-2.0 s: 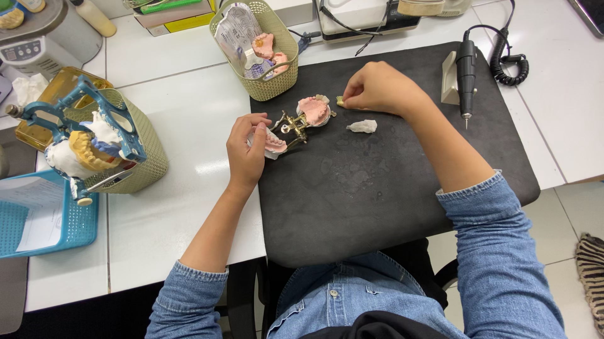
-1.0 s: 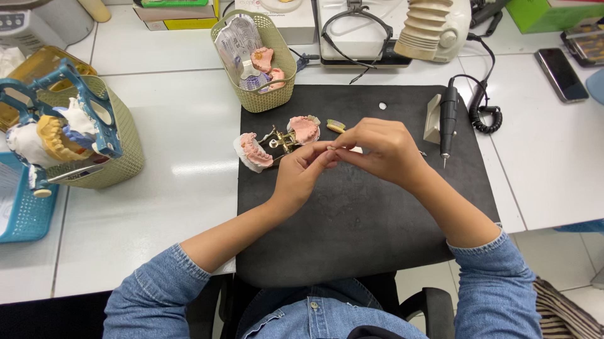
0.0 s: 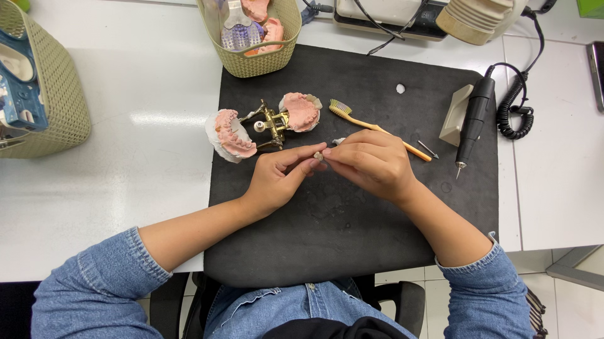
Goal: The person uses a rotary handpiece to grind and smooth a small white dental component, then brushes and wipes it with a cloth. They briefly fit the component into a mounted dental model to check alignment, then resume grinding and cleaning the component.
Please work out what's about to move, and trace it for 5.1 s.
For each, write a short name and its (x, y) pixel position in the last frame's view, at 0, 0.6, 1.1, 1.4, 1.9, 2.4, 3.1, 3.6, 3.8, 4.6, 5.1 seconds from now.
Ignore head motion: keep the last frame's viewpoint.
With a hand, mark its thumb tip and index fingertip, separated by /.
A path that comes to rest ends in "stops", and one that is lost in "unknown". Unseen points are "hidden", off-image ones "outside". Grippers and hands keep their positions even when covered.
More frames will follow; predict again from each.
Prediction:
small white dental component: (319, 155) (314, 158) hidden hidden hidden hidden hidden hidden (358, 160) (344, 203) (352, 219)
black rotary handpiece: (475, 120) (475, 120) (472, 121) (474, 123) (602, 62) outside (463, 211) (535, 244) outside (485, 239) (489, 237)
left hand: (315, 163)/(323, 145) (314, 167)/(320, 157) (316, 165)/(324, 157) (313, 162)/(321, 160) (315, 171)/(323, 158) (318, 172)/(325, 160) (330, 177)/(337, 164) (341, 187)/(352, 174) (348, 193)/(354, 179) (346, 212)/(347, 193) (360, 228)/(351, 210)
right hand: (326, 161)/(331, 153) (365, 139)/(367, 131) (458, 134)/(487, 141) (462, 128)/(490, 143) outside/(583, 67) outside (470, 187)/(492, 167) (507, 192)/(527, 197) outside/(590, 177) (400, 235)/(408, 213) (394, 237)/(399, 221)

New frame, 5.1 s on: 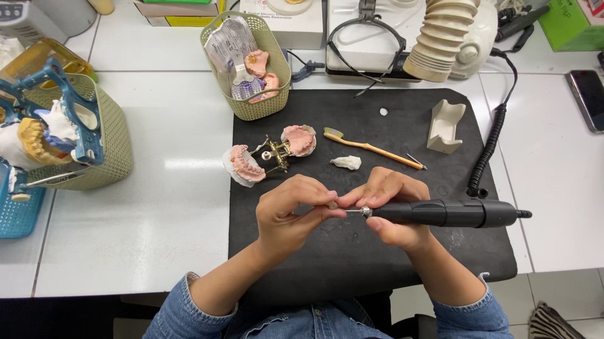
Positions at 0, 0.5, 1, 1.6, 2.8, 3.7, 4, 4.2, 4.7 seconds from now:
left hand: (341, 214)/(331, 197) (344, 218)/(337, 203) (347, 220)/(337, 208) stops

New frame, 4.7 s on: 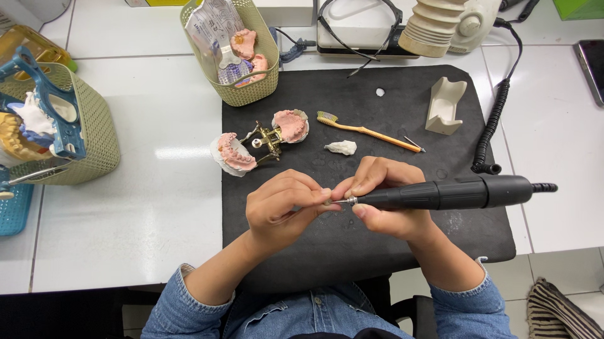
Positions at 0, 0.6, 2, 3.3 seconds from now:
black rotary handpiece: (444, 194) (447, 201) (446, 203) (447, 214)

